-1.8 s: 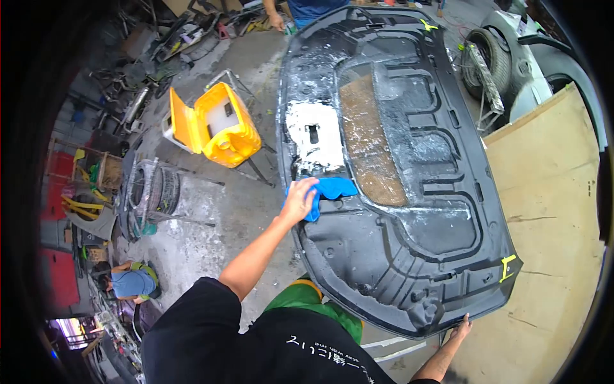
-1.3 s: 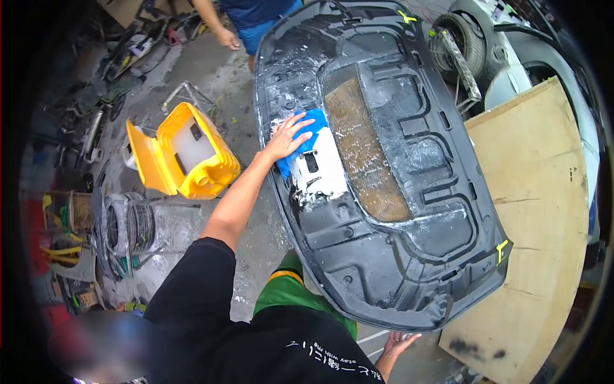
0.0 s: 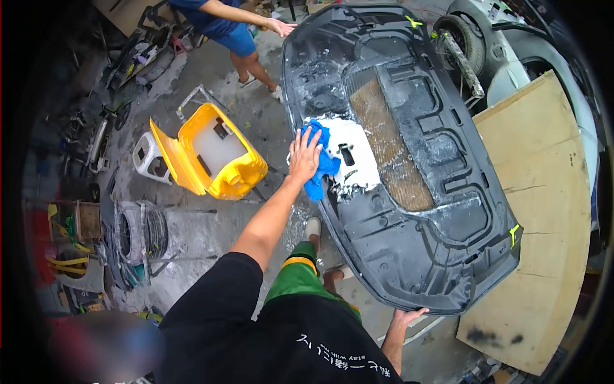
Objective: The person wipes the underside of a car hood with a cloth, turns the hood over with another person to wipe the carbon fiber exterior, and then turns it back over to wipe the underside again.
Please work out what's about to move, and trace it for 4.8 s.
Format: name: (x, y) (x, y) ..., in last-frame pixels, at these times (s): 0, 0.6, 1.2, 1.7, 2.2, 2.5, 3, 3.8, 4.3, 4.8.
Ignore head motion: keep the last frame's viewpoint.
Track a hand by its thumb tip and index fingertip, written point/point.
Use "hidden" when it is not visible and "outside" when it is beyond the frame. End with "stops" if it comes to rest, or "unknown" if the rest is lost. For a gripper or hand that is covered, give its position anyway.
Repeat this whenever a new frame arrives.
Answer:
blue cloth: (319, 159) (329, 81) (304, 89) (303, 168) (338, 233) (376, 292) (379, 246) (427, 300) (444, 284) (370, 237)
left hand: (320, 144)/(319, 129) (341, 72)/(346, 63) (312, 90)/(313, 83) (307, 149)/(307, 144) (347, 235)/(344, 231) (385, 293)/(387, 287) (368, 246)/(382, 224) (419, 310)/(431, 304) (440, 286)/(448, 281) (374, 250)/(374, 234)
right hand: (431, 307)/(423, 292) (406, 307)/(401, 296) (403, 303)/(398, 294) (405, 303)/(401, 292) (402, 298)/(396, 300) (402, 299)/(394, 299) (380, 297)/(368, 294) (411, 318)/(399, 306) (433, 310)/(427, 306) (432, 308)/(426, 305)

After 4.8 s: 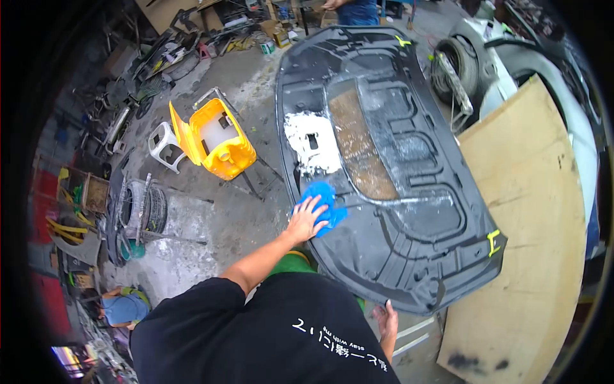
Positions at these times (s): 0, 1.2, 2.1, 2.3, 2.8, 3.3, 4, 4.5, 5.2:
blue cloth: (321, 207) (280, 102) (316, 53) (317, 50) (307, 88) (304, 48) (283, 70) (277, 138) (235, 186)
left hand: (325, 220)/(326, 205) (279, 101)/(282, 93) (320, 53)/(322, 48) (321, 49)/(322, 44) (303, 95)/(311, 89) (306, 48)/(307, 43) (285, 73)/(285, 68) (277, 141)/(281, 135) (223, 175)/(232, 172)
right hand: (389, 300)/(384, 297) (308, 141)/(327, 131) (304, 131)/(317, 125) (305, 131)/(317, 125) (305, 131)/(317, 123) (304, 130)/(317, 125) (305, 132)/(317, 127) (310, 144)/(327, 137) (248, 191)/(251, 196)

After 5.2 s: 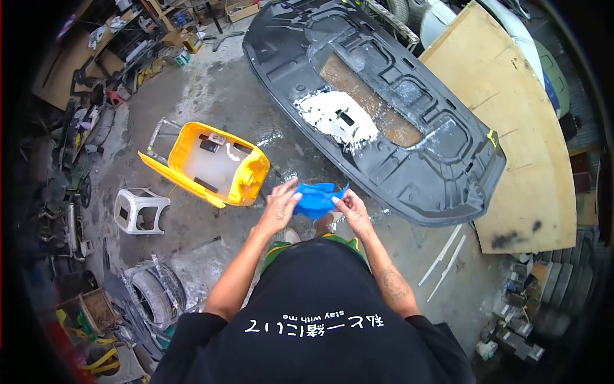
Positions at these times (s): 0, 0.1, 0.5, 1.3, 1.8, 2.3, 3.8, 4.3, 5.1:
blue cloth: (316, 199) (307, 203) (301, 248) (372, 277) (396, 285) (419, 285) (467, 312) (448, 301) (479, 310)
left hand: (298, 195)/(299, 187) (285, 207)/(287, 201) (308, 244)/(305, 233) (368, 280)/(375, 263) (382, 293)/(399, 275) (422, 296)/(426, 285) (480, 318)/(470, 317) (434, 324)/(441, 321) (481, 277)/(484, 283)
right hand: (334, 196)/(337, 198) (326, 206)/(332, 207) (304, 254)/(306, 238) (374, 286)/(378, 265) (399, 285)/(408, 271) (402, 285)/(416, 269) (477, 294)/(475, 290) (448, 287)/(447, 282) (475, 320)/(485, 321)

